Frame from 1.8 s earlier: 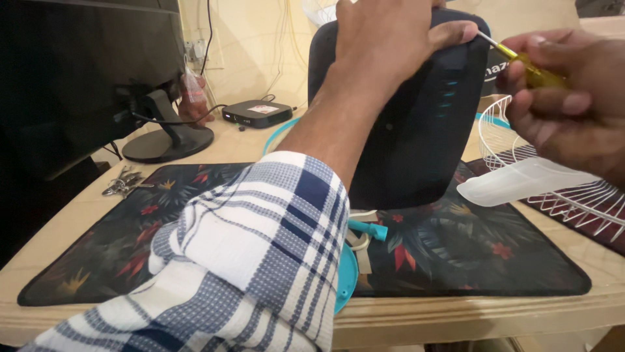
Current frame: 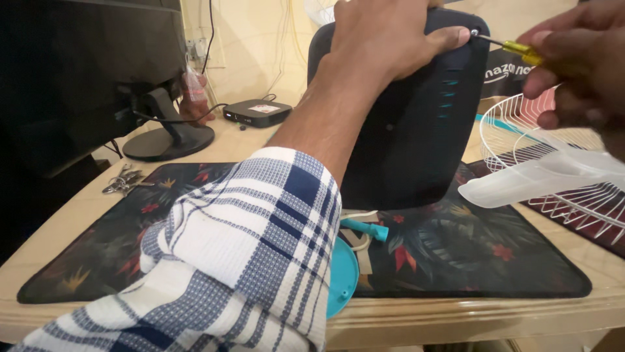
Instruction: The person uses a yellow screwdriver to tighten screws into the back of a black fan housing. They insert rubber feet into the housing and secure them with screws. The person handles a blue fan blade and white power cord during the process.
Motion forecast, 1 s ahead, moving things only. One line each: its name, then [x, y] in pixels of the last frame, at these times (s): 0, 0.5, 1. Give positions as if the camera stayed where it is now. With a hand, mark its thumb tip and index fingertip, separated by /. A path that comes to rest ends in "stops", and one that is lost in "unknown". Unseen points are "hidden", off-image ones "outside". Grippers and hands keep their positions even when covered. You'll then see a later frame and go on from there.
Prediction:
right hand: [555, 38]/[537, 41] [535, 62]/[561, 52] [535, 44]/[535, 50]

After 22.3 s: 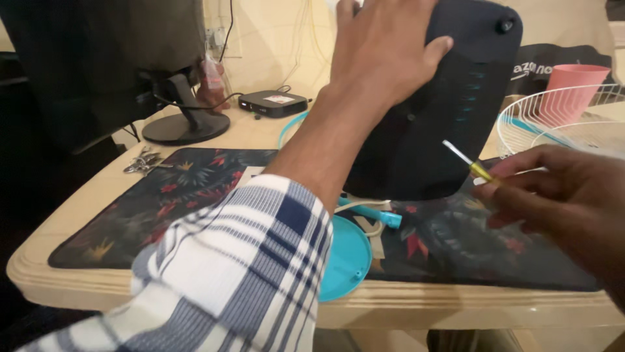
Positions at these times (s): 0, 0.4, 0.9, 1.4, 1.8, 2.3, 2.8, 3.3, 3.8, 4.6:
yellow screwdriver: [483, 175] [428, 208] [420, 211] [419, 216] [421, 215] [426, 205] [434, 192] stops
black rubber foot: hidden hidden hidden hidden hidden [247, 159] [371, 121] [431, 111] [438, 118] [440, 129]
right hand: [492, 190]/[500, 179] [445, 222]/[444, 211] [432, 217]/[429, 207] [426, 222]/[427, 203] [408, 213]/[408, 204] [398, 180]/[389, 180] [421, 125]/[408, 116] [452, 116]/[444, 115] [457, 124]/[454, 124] [489, 127]/[469, 118]

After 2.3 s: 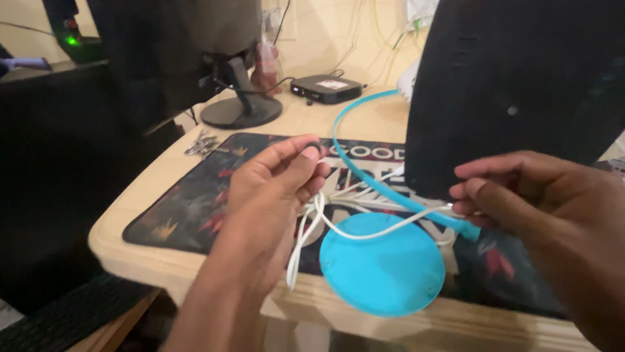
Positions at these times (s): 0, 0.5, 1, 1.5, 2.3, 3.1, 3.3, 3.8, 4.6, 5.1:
yellow screwdriver: [531, 212] [555, 199] stops
black rubber foot: [315, 150] [464, 111] [537, 100] [546, 109] [554, 121] [555, 121] [551, 129] [551, 139] [565, 146] [547, 162]
small silver screw: hidden hidden hidden hidden [586, 123] [566, 120] [557, 130] [553, 147] [551, 157] [550, 163]
left hand: [313, 151]/[320, 144] [468, 112]/[470, 99] [541, 106]/[550, 85] [543, 114]/[551, 97] [548, 128]/[557, 108] [541, 127]/[556, 106] [547, 129]/[547, 113] [545, 137]/[543, 125] [550, 141]/[564, 136] [530, 151]/[546, 149]
right hand: [485, 179]/[470, 179] [526, 116]/[505, 106] [566, 106]/[551, 104] [570, 116]/[562, 115] [611, 120]/[580, 109] [590, 124]/[571, 111] [573, 136]/[572, 122] [573, 159]/[576, 149] [573, 160]/[581, 151] [568, 166]/[556, 167]

